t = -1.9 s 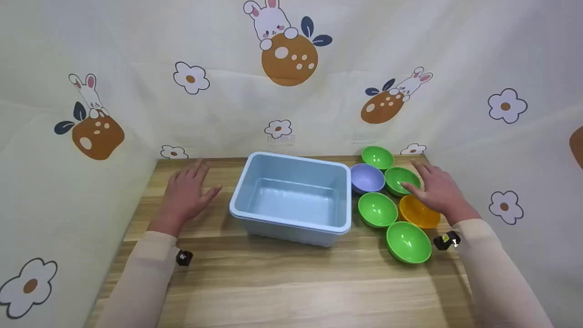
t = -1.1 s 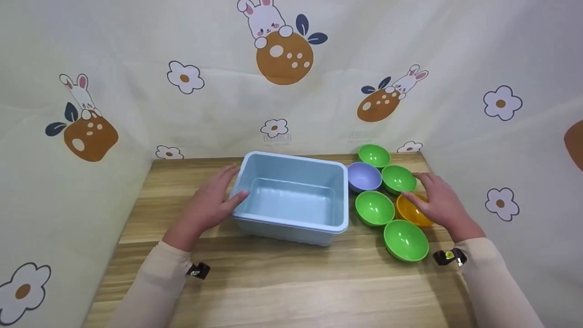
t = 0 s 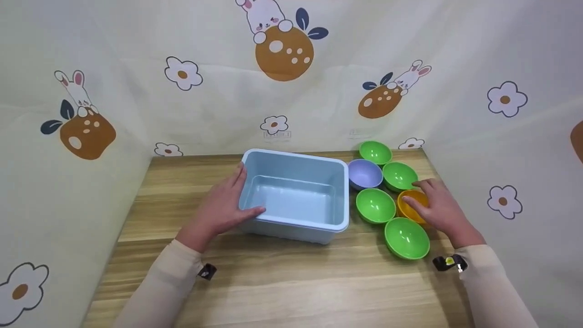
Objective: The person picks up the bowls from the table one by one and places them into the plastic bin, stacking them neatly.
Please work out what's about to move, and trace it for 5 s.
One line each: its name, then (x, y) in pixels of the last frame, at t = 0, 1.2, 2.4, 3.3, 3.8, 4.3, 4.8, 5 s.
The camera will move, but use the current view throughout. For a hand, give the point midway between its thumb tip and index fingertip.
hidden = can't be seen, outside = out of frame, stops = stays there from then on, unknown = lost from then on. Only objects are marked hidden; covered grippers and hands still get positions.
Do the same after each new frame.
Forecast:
green plastic bowl: (407, 239) (407, 239) (403, 238) (396, 209) (376, 196) (355, 187) (343, 182) (338, 179)
right hand: (404, 194) (411, 232) (396, 238) (389, 211) (369, 198) (348, 190) (336, 185) (332, 183)

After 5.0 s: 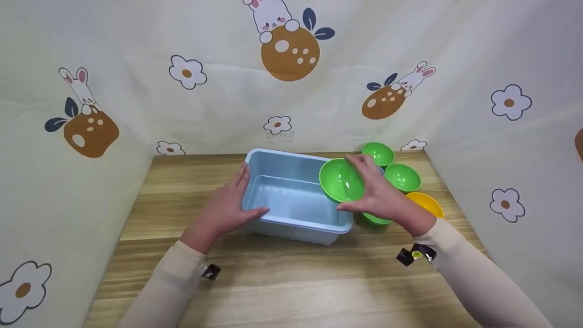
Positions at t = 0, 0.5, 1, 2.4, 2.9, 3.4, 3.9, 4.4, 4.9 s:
green plastic bowl: (343, 180) (329, 179) (314, 175) (280, 168) (272, 180) (271, 188) (268, 191) stops
right hand: (336, 184) (323, 183) (308, 178) (274, 173) (268, 182) (268, 192) (266, 196) stops

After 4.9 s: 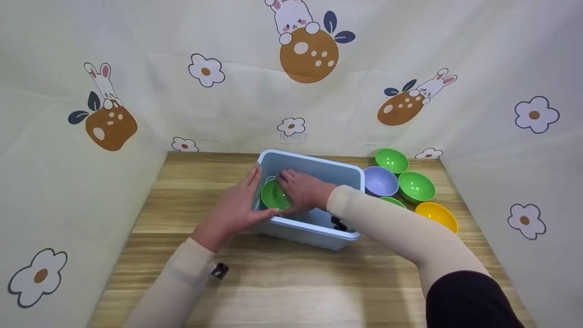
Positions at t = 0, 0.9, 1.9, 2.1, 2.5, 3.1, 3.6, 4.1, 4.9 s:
right hand: (274, 199) (287, 189) (378, 189) (401, 197) (430, 211) (436, 212) (438, 213) (434, 220) (432, 221)

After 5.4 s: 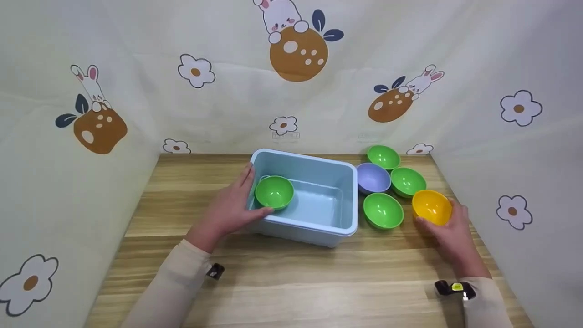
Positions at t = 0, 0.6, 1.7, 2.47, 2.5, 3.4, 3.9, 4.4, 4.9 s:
orange plastic bowl: (432, 208) (425, 198) (393, 179) (361, 170) (359, 170) (331, 172) (317, 173) (305, 173) (294, 169)
right hand: (428, 210) (422, 201) (389, 182) (357, 174) (355, 174) (328, 176) (313, 177) (301, 178) (291, 173)

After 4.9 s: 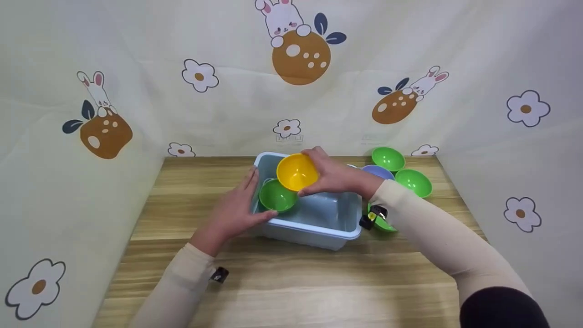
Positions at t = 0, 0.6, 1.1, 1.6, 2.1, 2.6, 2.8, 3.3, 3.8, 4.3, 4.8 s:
orange plastic bowl: (298, 172) (285, 173) (280, 177) (277, 186) (276, 189) (275, 191) stops
right hand: (294, 176) (282, 177) (277, 182) (273, 191) (274, 194) (274, 196) (275, 199) (276, 200) (284, 197) (303, 184) (338, 187)

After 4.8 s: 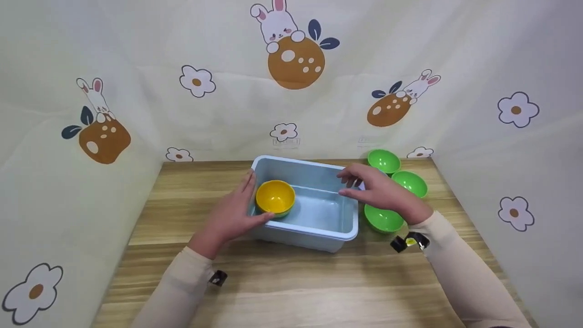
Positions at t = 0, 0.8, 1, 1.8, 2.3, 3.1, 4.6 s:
green plastic bowl: (383, 218) (383, 218) (383, 218) (383, 218) (380, 212) (378, 211) (376, 189)
right hand: (334, 189) (375, 199) (380, 201) (386, 207) (384, 214) (381, 217) (384, 197)

